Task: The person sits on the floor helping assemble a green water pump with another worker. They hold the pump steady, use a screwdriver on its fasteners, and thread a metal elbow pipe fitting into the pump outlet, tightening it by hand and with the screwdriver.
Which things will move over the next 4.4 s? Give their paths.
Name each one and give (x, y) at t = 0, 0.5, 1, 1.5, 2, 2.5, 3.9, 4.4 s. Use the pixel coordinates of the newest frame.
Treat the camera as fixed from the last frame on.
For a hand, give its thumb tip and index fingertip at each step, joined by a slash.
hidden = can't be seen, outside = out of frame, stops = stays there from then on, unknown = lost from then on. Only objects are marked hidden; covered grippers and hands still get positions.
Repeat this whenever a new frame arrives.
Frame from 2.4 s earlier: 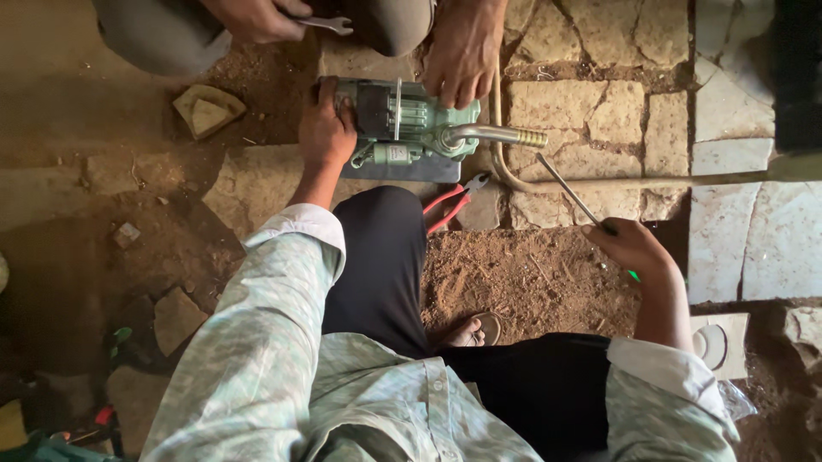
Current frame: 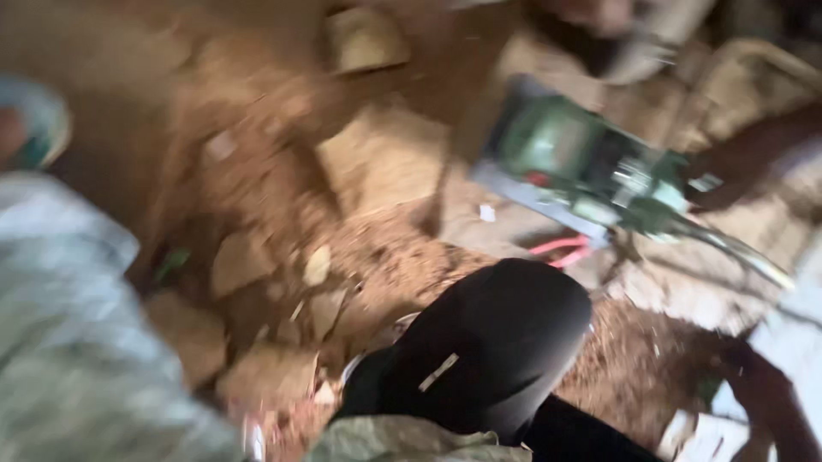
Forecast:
metal elbow pipe fitting: hidden hidden (152, 159) (674, 371) (684, 312) (670, 262) hidden hidden
right hand: (700, 354)/(715, 342) (669, 397)/(686, 392) (615, 352)/(611, 330) (656, 354)/(650, 323) (671, 322)/(680, 313) (693, 190)/(702, 180) (669, 174)/(683, 162) (667, 173)/(682, 156)

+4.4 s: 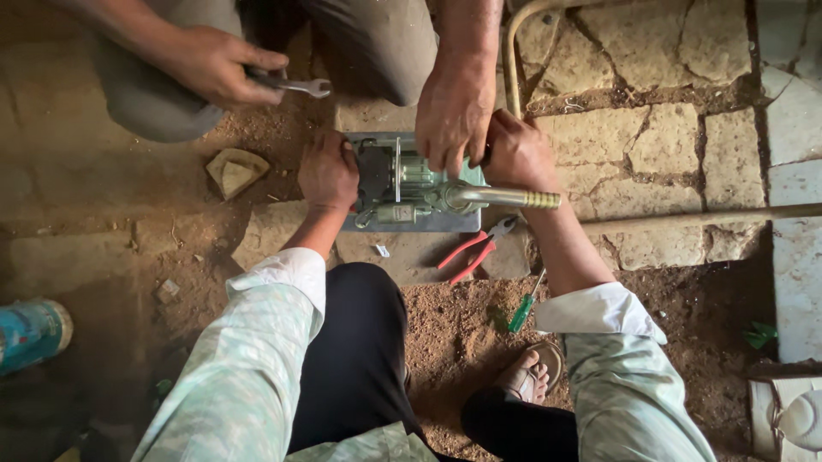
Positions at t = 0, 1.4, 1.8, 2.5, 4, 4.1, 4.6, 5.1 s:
right hand: (481, 151)/(479, 132) (481, 144)/(488, 126) (475, 141)/(484, 128) (471, 139)/(487, 130) (463, 155)/(490, 121) (460, 154)/(485, 116) (466, 141)/(480, 119) (465, 143)/(479, 109)

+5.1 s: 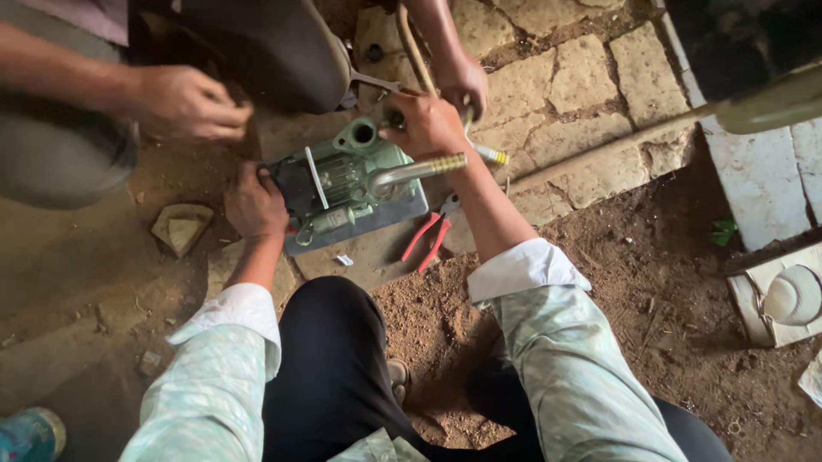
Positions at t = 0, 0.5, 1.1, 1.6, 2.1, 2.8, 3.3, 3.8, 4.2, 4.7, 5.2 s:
green-handled screwdriver: (473, 263) (473, 263) (473, 263) (473, 263) (473, 263) (473, 263) (473, 263) (473, 263) (473, 263) (473, 263) (487, 250)
left hand: (265, 157)/(261, 156) (264, 156)/(259, 151) (265, 156)/(258, 157) (265, 157)/(261, 156) (264, 156)/(258, 156) (265, 157)/(260, 156) (263, 157)/(257, 151) (260, 158)/(255, 158) (262, 161)/(259, 159) (267, 158)/(260, 155) (304, 156)/(282, 145)
right hand: (374, 131)/(375, 95) (377, 131)/(379, 106) (372, 133)/(370, 106) (372, 132)/(381, 111) (373, 132)/(380, 106) (380, 128)/(369, 111) (499, 24)/(500, 16) (427, 150)/(425, 144) (431, 133)/(435, 120) (481, 180)/(489, 175) (482, 253)/(494, 253)

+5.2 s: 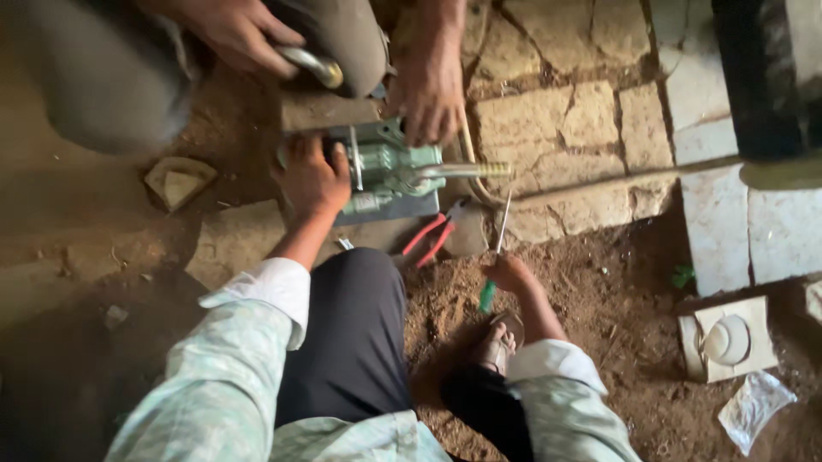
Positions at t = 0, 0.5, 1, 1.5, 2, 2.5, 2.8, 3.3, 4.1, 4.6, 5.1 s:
green-handled screwdriver: (497, 257) (621, 243) (519, 175) (543, 231) (597, 258) (566, 242) (565, 247) (586, 251) (604, 304) (602, 322) (598, 321)
left hand: (343, 136)/(322, 120) (352, 139)/(332, 130) (352, 139)/(332, 129) (352, 141)/(333, 130) (351, 141)/(333, 132) (349, 141)/(332, 129) (348, 142)/(332, 131) (346, 143)/(329, 127) (343, 142)/(327, 129) (341, 143)/(325, 132) (343, 155)/(325, 135)
right hand: (477, 261)/(487, 263) (680, 293)/(669, 258) (634, 216)/(638, 185) (634, 273)/(646, 242) (664, 326)/(684, 283) (639, 293)/(655, 252) (640, 297)/(660, 256) (645, 303)/(663, 260) (648, 353)/(654, 318) (638, 367)/(637, 334) (625, 361)/(629, 333)

